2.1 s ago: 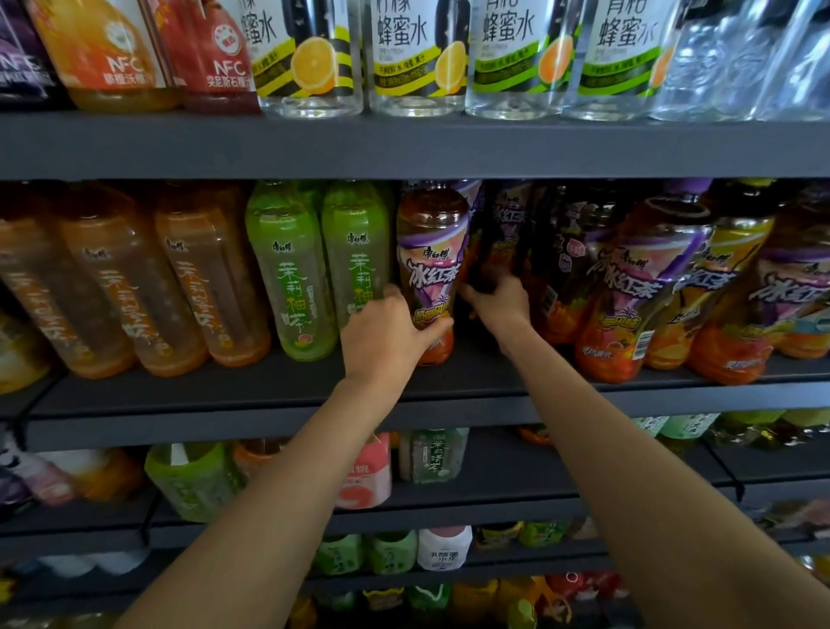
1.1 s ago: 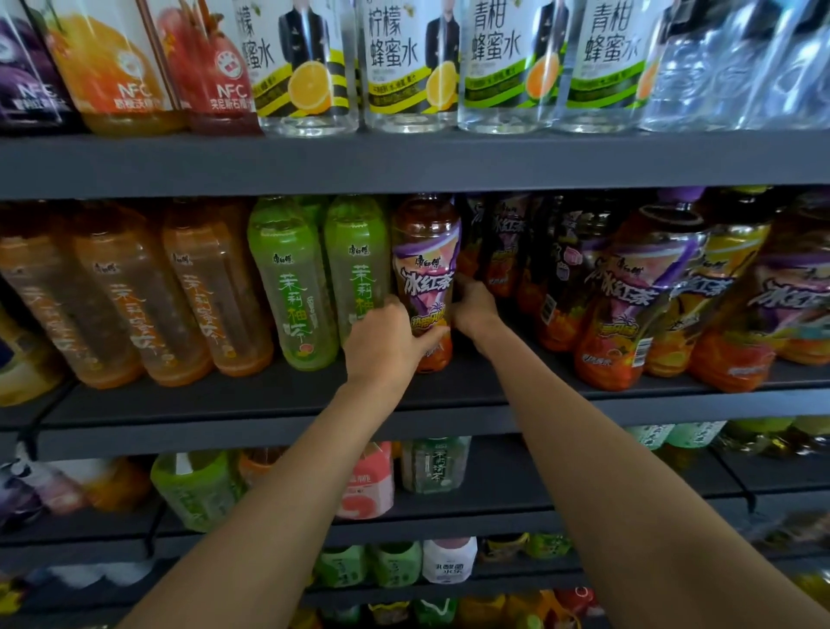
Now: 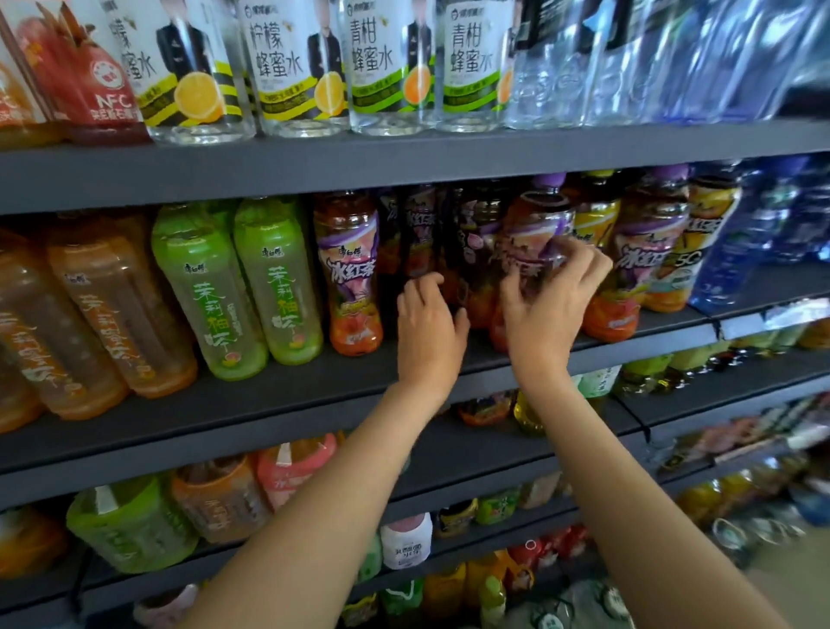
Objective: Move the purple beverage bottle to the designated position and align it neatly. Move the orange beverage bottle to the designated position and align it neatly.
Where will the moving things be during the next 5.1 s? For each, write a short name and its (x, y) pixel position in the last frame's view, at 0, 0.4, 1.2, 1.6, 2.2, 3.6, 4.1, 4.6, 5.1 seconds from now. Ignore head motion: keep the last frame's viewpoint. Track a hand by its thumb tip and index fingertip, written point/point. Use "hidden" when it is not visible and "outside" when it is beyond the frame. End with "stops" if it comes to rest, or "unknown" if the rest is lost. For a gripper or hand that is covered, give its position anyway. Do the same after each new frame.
purple-label iced tea bottle: (532, 259) (504, 272) (398, 240) (397, 240) (392, 243) hidden hidden hidden hidden
purple-label iced tea bottle: (477, 253) (477, 253) (477, 253) (477, 253) (481, 253) (403, 256) hidden hidden hidden
purple-label iced tea bottle: hidden hidden hidden hidden (446, 251) (463, 241) (418, 273) (410, 269) (406, 262)
left hand: (459, 306)/(439, 277) (435, 327)/(421, 304) (365, 316)/(321, 294) (365, 320)/(324, 297) (366, 318)/(324, 297) (366, 319)/(326, 300) (364, 321)/(328, 301) (357, 323)/(322, 302) (430, 300)/(374, 292)
right hand: (517, 266)/(554, 245) (478, 322)/(522, 314) (399, 282)/(416, 268) (401, 282)/(415, 271) (457, 301)/(498, 294) (439, 280)/(478, 262) (393, 320)/(445, 305) (382, 318)/(431, 299) (445, 273)/(456, 278)

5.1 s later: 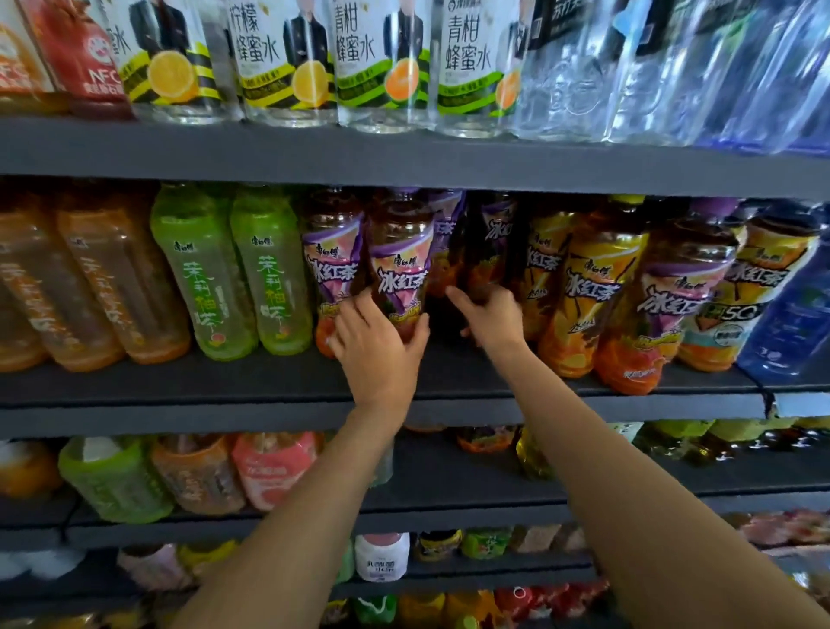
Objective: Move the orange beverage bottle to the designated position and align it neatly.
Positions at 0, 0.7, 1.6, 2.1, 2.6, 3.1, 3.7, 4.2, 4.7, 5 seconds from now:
purple-label iced tea bottle: (489, 246) (496, 227) (457, 252) (454, 257) (454, 257) (454, 257) hidden hidden hidden hidden
purple-label iced tea bottle: (667, 298) (667, 298) (667, 298) (667, 298) (662, 296) (546, 311) (470, 276) (466, 270) stops
left hand: (422, 312)/(366, 295) (418, 320)/(373, 316) (418, 314)/(372, 307) (421, 319)/(374, 303) (572, 344)/(552, 311) (427, 337)/(398, 318) (410, 327)/(368, 306) (355, 321)/(310, 308) stops
right hand: (447, 286)/(463, 293) (471, 258)/(506, 242) (442, 281)/(467, 265) (479, 298)/(495, 287) (621, 322)/(670, 325) (508, 348)/(571, 324) (450, 331)/(482, 319) (423, 309)/(459, 306) (384, 315)/(421, 308) (387, 313)/(420, 310)

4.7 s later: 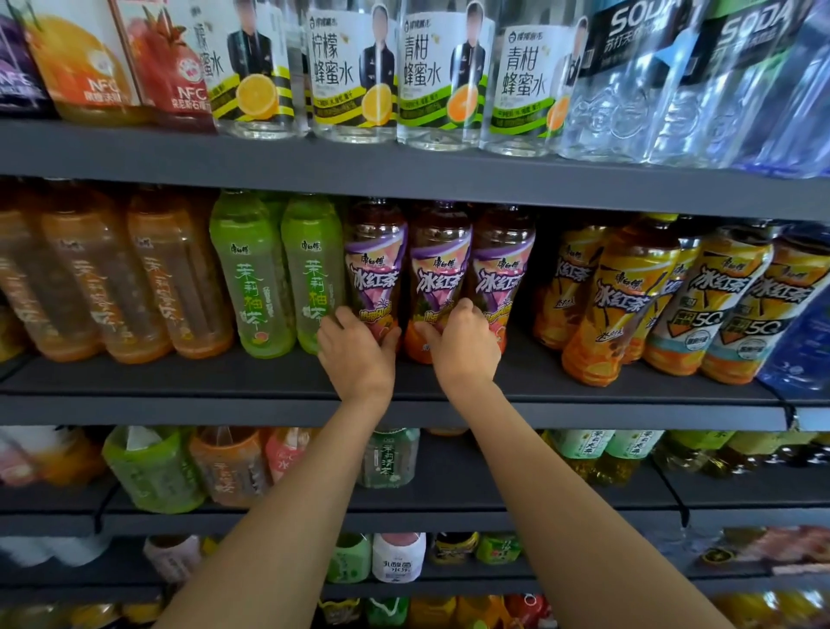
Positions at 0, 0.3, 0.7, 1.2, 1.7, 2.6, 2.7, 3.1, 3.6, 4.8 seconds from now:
purple-label iced tea bottle: (438, 279) (438, 278) (435, 281) (435, 281) (432, 279) (422, 275) stops
purple-label iced tea bottle: (499, 279) (499, 279) (496, 282) (495, 281) (493, 282) (516, 283) stops
yellow-label iced tea bottle: (620, 300) (620, 300) (620, 300) (620, 300) (620, 300) (600, 288) (588, 288) (560, 286) (547, 291) (539, 297)
yellow-label iced tea bottle: (674, 279) (674, 279) (674, 279) (674, 279) (674, 279) (674, 279) (674, 279) (674, 279) (674, 279) (630, 305)
left hand: (392, 326)/(343, 313) (394, 325)/(344, 309) (392, 324)/(345, 307) (391, 327)/(348, 310) (430, 348)/(412, 315) (599, 347)/(566, 314) (587, 341)/(558, 312) (563, 332)/(533, 314) (564, 339)/(513, 312) (560, 347)/(509, 316)
right hand: (418, 319)/(454, 314) (422, 318)/(452, 316) (471, 326)/(510, 310) (476, 325)/(509, 307) (473, 341)/(492, 329) (590, 321)/(607, 310) (580, 317)/(598, 303) (557, 317)/(574, 315) (562, 294)/(564, 279) (603, 350)/(634, 338)

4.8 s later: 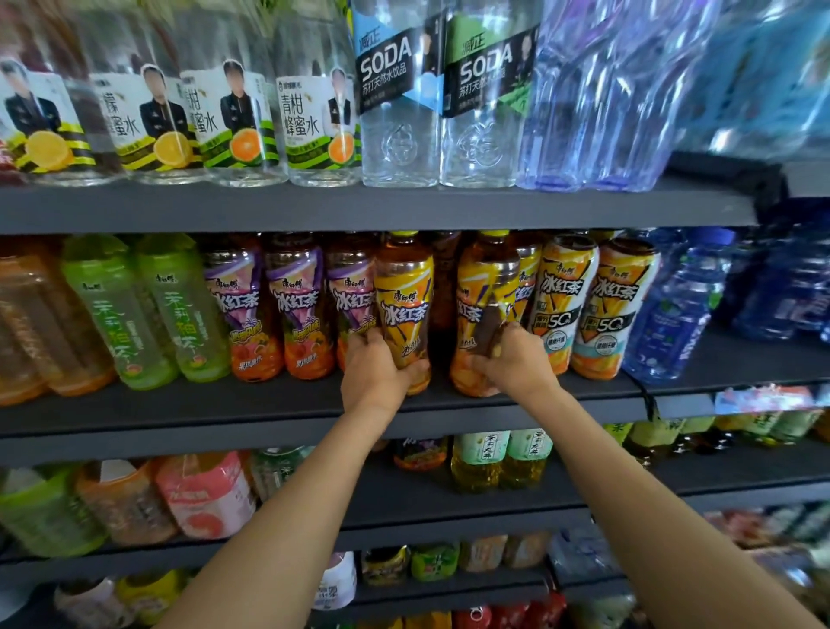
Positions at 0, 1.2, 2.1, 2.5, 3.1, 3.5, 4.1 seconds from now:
purple-label iced tea bottle: (445, 275) (443, 270) (418, 287) (417, 288) (385, 320) (370, 316) (299, 319)
yellow-label iced tea bottle: (403, 311) (332, 320) (334, 317) (335, 318) (317, 321) (306, 321) (228, 332)
left hand: (425, 357)/(383, 330) (352, 378)/(310, 334) (355, 375)/(315, 326) (356, 375)/(314, 327) (342, 378)/(296, 335) (333, 379)/(287, 333) (269, 392)/(227, 342)
right hand: (464, 357)/(498, 342) (416, 296)/(450, 295) (398, 323)/(436, 313) (396, 326)/(435, 317) (360, 375)/(401, 360) (346, 368)/(388, 354) (279, 376)/(323, 358)

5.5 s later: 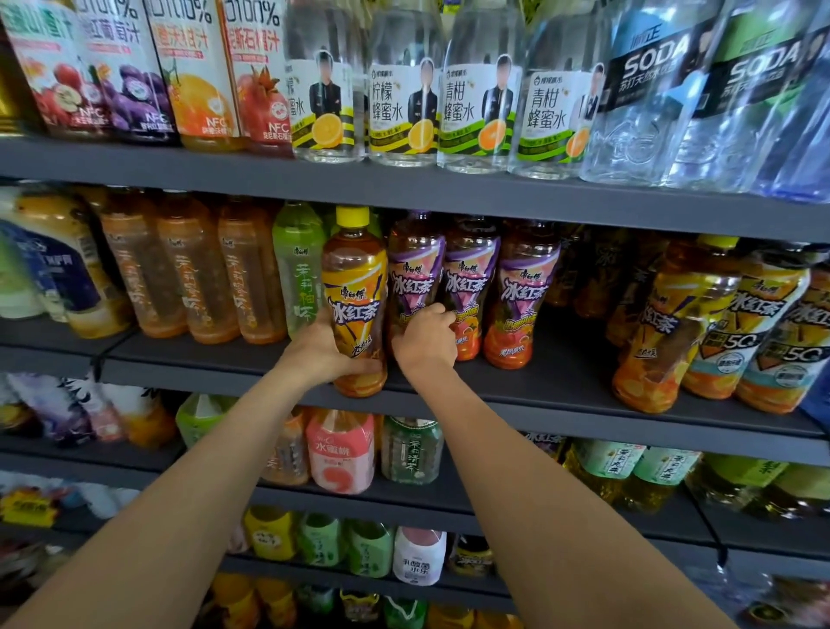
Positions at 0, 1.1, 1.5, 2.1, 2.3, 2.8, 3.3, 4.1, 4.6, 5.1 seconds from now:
yellow-label iced tea bottle: (354, 303) (594, 323) (598, 302) (587, 286) (579, 281) (564, 274) hidden hidden hidden hidden
yellow-label iced tea bottle: (673, 324) (673, 324) (661, 325) (647, 319) (647, 319) (632, 314) (572, 295) (570, 298) (579, 290) (574, 266)
yellow-label iced tea bottle: hidden hidden (780, 288) (780, 288) (780, 288) (780, 288) (780, 288) (722, 299) (744, 311) (730, 312)
left hand: (384, 364)/(349, 308) (609, 381)/(560, 335) (608, 346)/(560, 315) (581, 333)/(565, 314) (566, 327)/(551, 308) (569, 327)/(547, 298) (589, 328)/(558, 307) (577, 334)/(547, 311) (589, 338)/(550, 309) (628, 340)/(586, 310)
right hand: (396, 336)/(431, 315) (685, 339)/(719, 335) (636, 364)/(672, 359) (624, 359)/(662, 345) (624, 359)/(660, 346) (606, 353)/(634, 346) (587, 346)/(586, 327) (625, 338)/(665, 345) (610, 355)/(653, 355) (655, 341)/(659, 329)

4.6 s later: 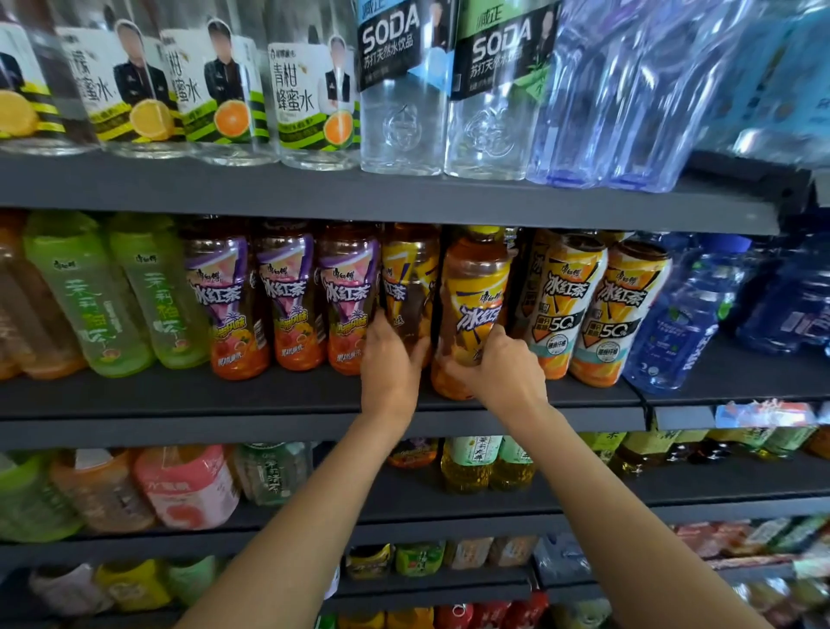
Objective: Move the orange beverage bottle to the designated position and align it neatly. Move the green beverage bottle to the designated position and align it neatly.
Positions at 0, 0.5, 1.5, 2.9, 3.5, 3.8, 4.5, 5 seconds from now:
yellow-label iced tea bottle: (409, 285) (394, 261) (394, 261) (417, 288) (417, 286) (410, 294) stops
yellow-label iced tea bottle: (472, 311) (435, 317) (432, 317) (475, 295) (474, 293) (478, 298) (488, 284) (488, 284)
yellow-label iced tea bottle: hidden (497, 282) (474, 270) hidden hidden hidden hidden hidden
white-capped orange iced tea bottle: (563, 302) (563, 302) (563, 302) (563, 302) (563, 302) (563, 302) (545, 305) (536, 314)
left hand: (423, 334)/(388, 306) (448, 335)/(415, 306) (446, 336)/(419, 301) (429, 331)/(391, 318) (436, 329)/(385, 313) (472, 344)/(444, 327) (519, 334)/(487, 308) (547, 335)/(493, 316)
right hand: (441, 350)/(486, 345) (492, 330)/(499, 317) (464, 316)/(477, 294) (444, 333)/(498, 318) (449, 344)/(490, 323) (546, 339)/(572, 336) (519, 337)/(553, 326) (544, 324)/(549, 322)

